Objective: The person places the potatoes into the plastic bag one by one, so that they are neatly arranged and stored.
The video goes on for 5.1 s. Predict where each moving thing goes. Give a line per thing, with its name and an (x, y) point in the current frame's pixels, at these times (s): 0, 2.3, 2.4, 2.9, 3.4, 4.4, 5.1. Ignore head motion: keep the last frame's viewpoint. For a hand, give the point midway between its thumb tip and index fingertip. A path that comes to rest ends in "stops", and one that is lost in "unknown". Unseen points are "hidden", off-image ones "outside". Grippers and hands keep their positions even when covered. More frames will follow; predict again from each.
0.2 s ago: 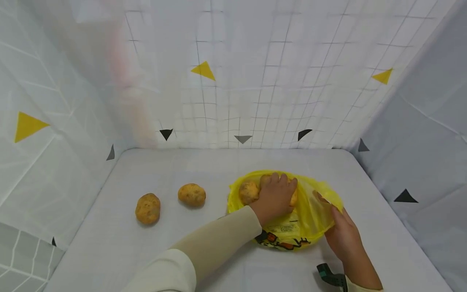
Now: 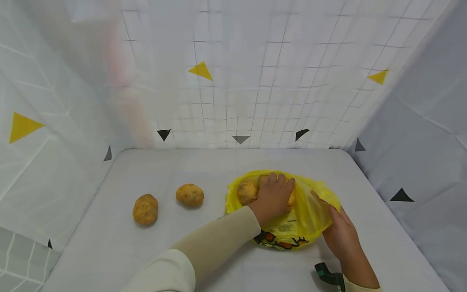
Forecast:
round brownish potato: (145, 210) (145, 210) (145, 210) (146, 208) (146, 207) (177, 202) (211, 195)
left hand: (298, 194) (264, 198) (255, 195) (181, 186) (159, 200) (190, 198) (224, 194)

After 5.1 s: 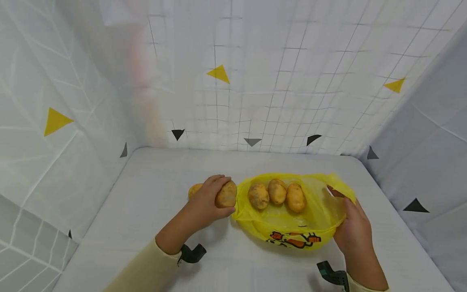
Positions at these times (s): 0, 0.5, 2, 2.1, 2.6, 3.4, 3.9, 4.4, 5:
round brownish potato: (225, 195) (247, 197) (281, 216) (281, 218) (282, 222) (284, 224) (279, 222) (274, 224) (274, 224)
left hand: (238, 194) (259, 196) (290, 217) (290, 218) (291, 224) (292, 223) (285, 209) (255, 187) (219, 178)

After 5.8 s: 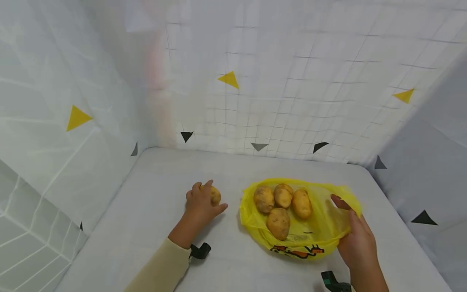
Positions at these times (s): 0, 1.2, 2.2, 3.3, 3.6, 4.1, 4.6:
oval spotted yellow potato: (212, 195) (219, 192) (287, 208) (302, 219) (306, 222) (311, 227) hidden
left hand: (224, 193) (229, 191) (297, 209) (311, 220) (314, 223) (320, 229) unknown

